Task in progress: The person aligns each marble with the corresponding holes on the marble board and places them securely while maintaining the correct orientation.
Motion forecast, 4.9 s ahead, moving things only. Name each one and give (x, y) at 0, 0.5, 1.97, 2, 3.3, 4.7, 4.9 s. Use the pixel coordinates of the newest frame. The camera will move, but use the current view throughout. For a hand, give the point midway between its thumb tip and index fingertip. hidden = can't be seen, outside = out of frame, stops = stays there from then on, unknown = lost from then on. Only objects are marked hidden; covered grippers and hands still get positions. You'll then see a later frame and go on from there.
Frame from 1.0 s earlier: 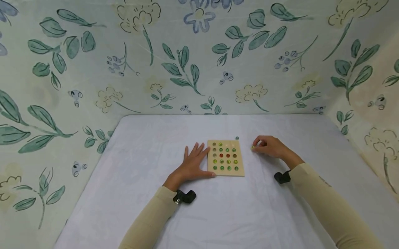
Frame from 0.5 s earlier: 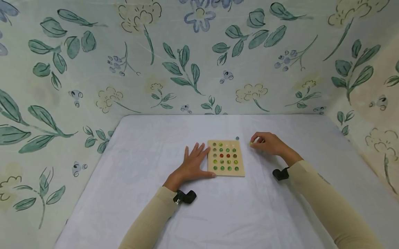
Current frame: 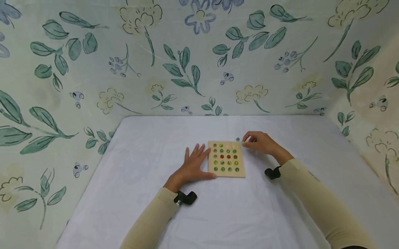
yellow glass marble: (243, 143) (235, 143) (229, 145) stops
right hand: (247, 143) (238, 143) (232, 145) (232, 145) (235, 141) (241, 138) (241, 138)

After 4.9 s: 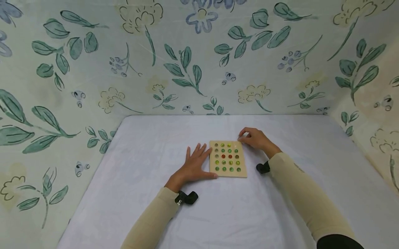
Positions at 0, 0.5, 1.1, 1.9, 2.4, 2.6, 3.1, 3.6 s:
blue-green glass marble: (239, 137) (239, 137) (239, 137) (237, 141) (236, 143) stops

